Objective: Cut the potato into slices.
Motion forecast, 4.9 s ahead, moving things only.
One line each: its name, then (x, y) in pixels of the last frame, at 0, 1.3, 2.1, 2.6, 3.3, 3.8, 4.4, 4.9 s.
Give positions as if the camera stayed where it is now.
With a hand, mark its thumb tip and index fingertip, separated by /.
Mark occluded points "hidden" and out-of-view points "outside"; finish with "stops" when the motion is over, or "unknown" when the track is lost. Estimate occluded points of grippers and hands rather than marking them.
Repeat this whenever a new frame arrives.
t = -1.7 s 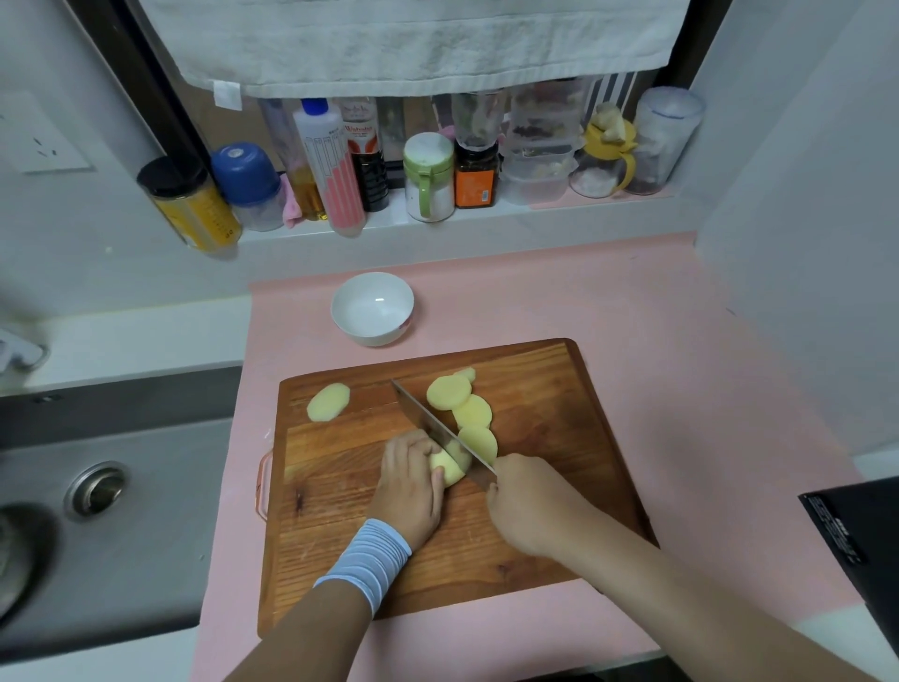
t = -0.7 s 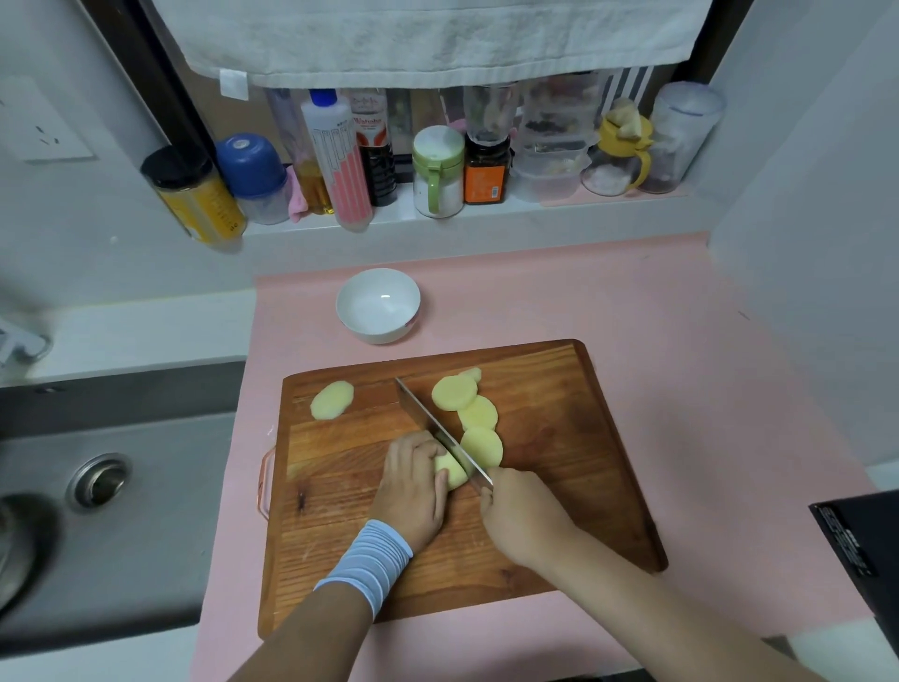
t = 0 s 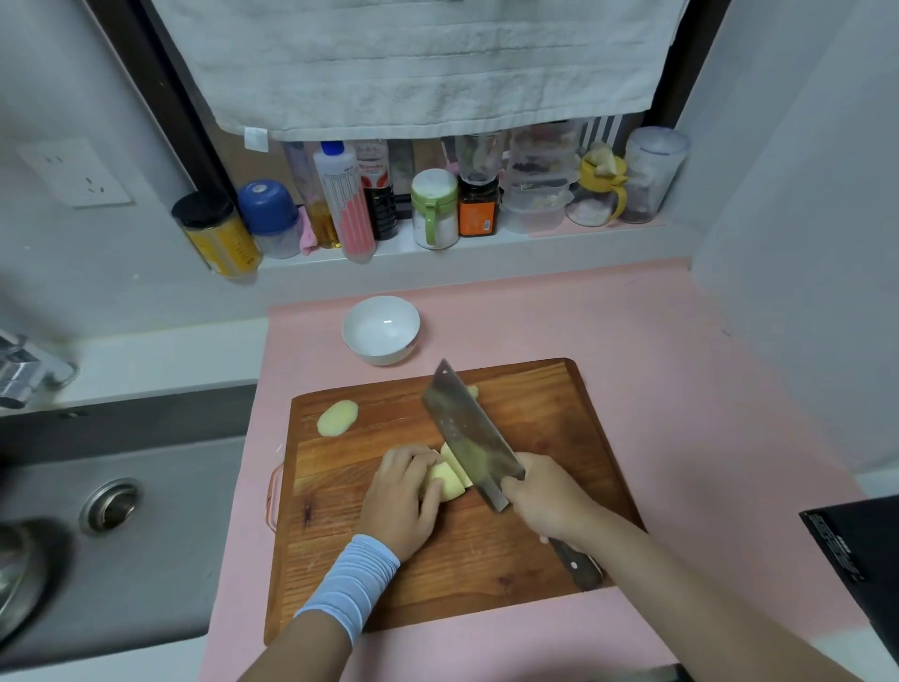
steel cleaver: (475, 437) (446, 439) (438, 465) (439, 451) (441, 454) (445, 459) (439, 454) (436, 444)
right hand: (510, 478)/(497, 486) (485, 480)/(482, 496) (490, 512)/(471, 493) (485, 505)/(473, 505) (481, 509)/(478, 517) (481, 512)/(480, 524) (473, 503)/(472, 516) (464, 491)/(461, 500)

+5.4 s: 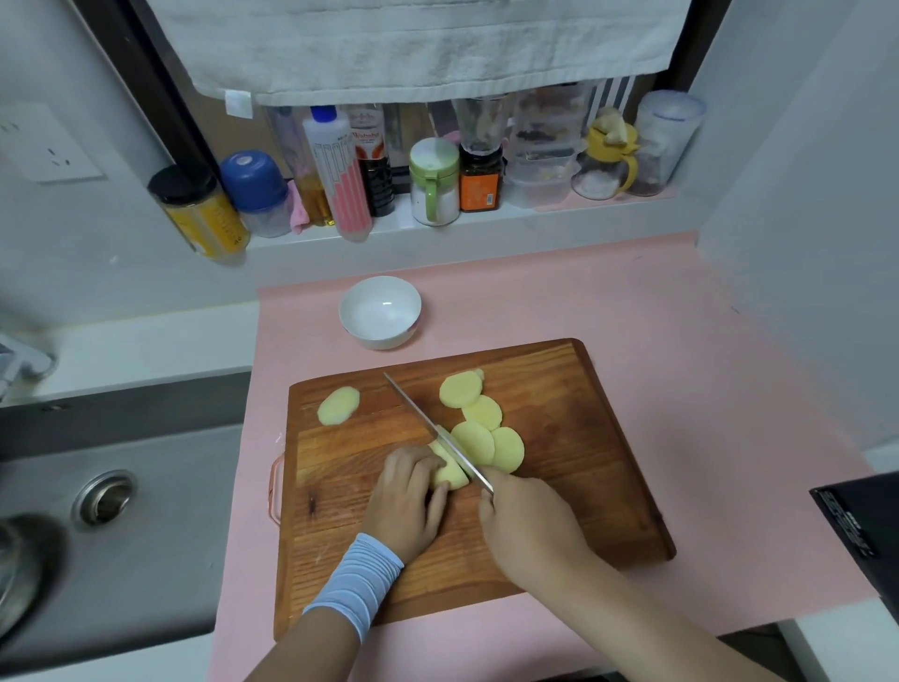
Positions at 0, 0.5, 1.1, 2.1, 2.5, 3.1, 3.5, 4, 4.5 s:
steel cleaver: (444, 436) (432, 438) (449, 431) (437, 439) (433, 462) (443, 450) (442, 438) (439, 439) (445, 447)
potato slice with a flat edge: hidden (458, 428) (451, 397) (420, 395) stops
left hand: (443, 482)/(439, 462) (348, 444)/(349, 430) (462, 407)/(451, 399) (441, 487)/(433, 462) stops
right hand: (483, 482)/(472, 480) (509, 490)/(489, 457) (551, 493)/(507, 441) (479, 476)/(469, 474) (491, 491)/(472, 477) (500, 484)/(491, 493) (496, 479)/(498, 489) (489, 483)/(492, 490) (492, 488)/(496, 499)

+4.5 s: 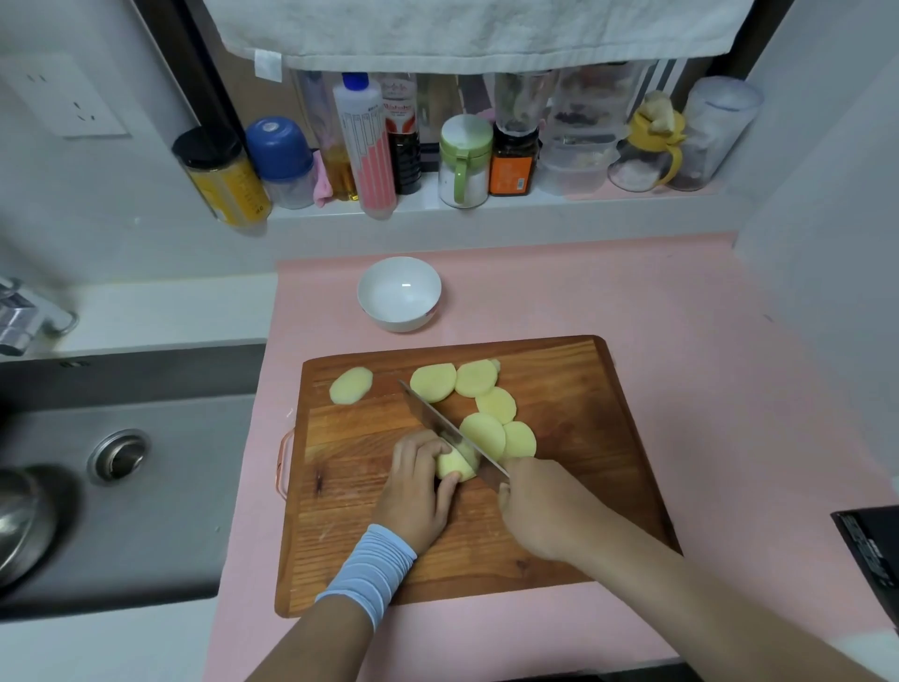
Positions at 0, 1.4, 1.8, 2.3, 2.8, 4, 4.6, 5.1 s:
steel cleaver: (457, 437) (462, 414) (487, 396) (494, 394) (477, 404) (439, 434) (417, 430) (425, 421)
peeled potato: (454, 463) (451, 459) (481, 478) (471, 474) (453, 463) (425, 454) stops
left hand: (452, 471)/(444, 450) (441, 453)/(418, 435) (474, 479)/(461, 446) (464, 478)/(466, 456) (459, 503)/(456, 430) (413, 464)/(422, 448) (417, 461)/(423, 446) (418, 458)/(422, 443)
right hand: (502, 484)/(505, 495) (517, 447)/(494, 421) (533, 428)/(513, 404) (537, 433)/(514, 425) (519, 447)/(516, 476) (481, 468)/(485, 484) (469, 448)/(470, 463) (483, 442)/(492, 463)

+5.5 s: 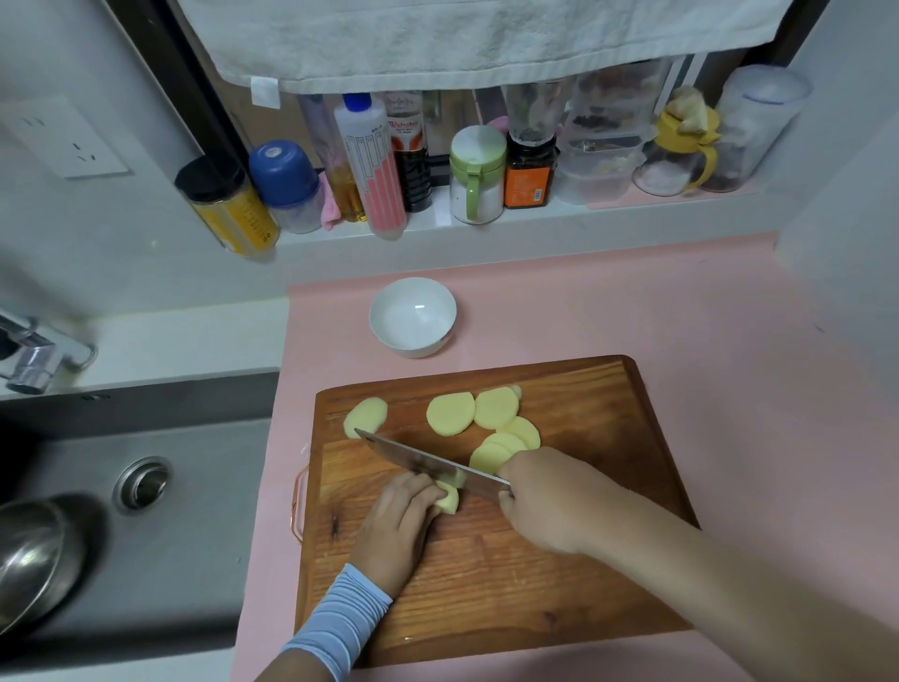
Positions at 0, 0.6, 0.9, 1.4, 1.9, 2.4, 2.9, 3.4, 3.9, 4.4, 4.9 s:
steel cleaver: (438, 465) (437, 471) (437, 473) (434, 473) (441, 474) (427, 474) (420, 474) (421, 469) (426, 477) (427, 475) (418, 476)
right hand: (503, 485)/(522, 507) (496, 495)/(515, 519) (494, 500)/(511, 523) (499, 491)/(518, 517) (507, 493)/(526, 518) (487, 489)/(509, 510) (480, 499)/(496, 524) (474, 492)/(492, 515) (489, 496)/(513, 519) (490, 491)/(513, 512) (482, 490)/(505, 510)

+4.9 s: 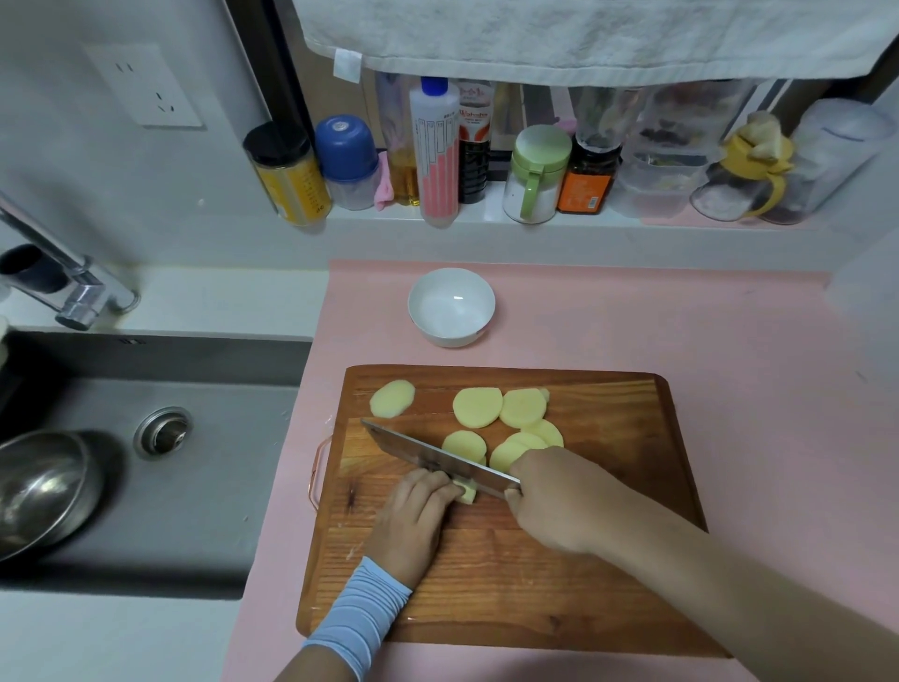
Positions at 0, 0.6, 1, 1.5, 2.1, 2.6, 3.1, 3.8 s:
right hand: (507, 485)/(528, 508) (497, 485)/(516, 506) (493, 489)/(508, 510) (511, 501)/(528, 526) (502, 498)/(511, 519) (508, 486)/(532, 516) (507, 500)/(533, 534) (506, 497)/(534, 527)

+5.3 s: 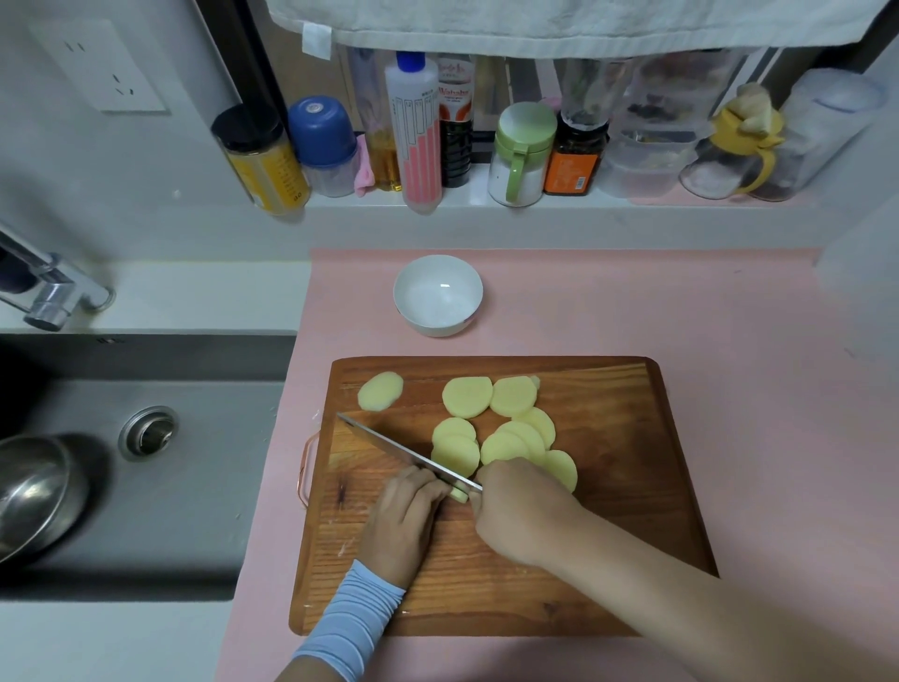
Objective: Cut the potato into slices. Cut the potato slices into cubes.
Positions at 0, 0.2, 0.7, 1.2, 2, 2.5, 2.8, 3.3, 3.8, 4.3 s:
steel cleaver: (417, 457) (417, 458) (417, 457) (438, 423) (563, 385) (574, 393) (554, 390) (596, 386) (589, 393) (606, 445)
peeled potato: (457, 494) (457, 494) (457, 496) (455, 495) (369, 446) stops
small round potato slice: (538, 423) (538, 423) (538, 423) (538, 423) (538, 423) (538, 423) (538, 423) (538, 423) (535, 441) (532, 484)
round potato slice: (559, 470) (559, 470) (559, 470) (559, 470) (559, 470) (559, 470) (559, 470) (521, 457) hidden hidden
stack of potato slices: (510, 446) (510, 446) (510, 446) (510, 446) (531, 485) (510, 475) (457, 473) (499, 529) stops
left hand: (435, 495)/(443, 480) (436, 496)/(444, 481) (437, 496)/(444, 480) (446, 494)/(450, 487) (529, 488)/(538, 441) (499, 476)/(507, 444) (469, 457)/(473, 423) (511, 469)/(522, 425) (530, 459)/(541, 416) (535, 461)/(539, 459)
right hand: (481, 494)/(490, 510) (479, 494)/(490, 512) (474, 495)/(485, 512) (482, 464)/(502, 488) (588, 426)/(618, 465) (600, 442)/(612, 474) (582, 436)/(593, 467) (620, 434)/(621, 457) (616, 441)/(616, 459) (638, 495)/(644, 519)

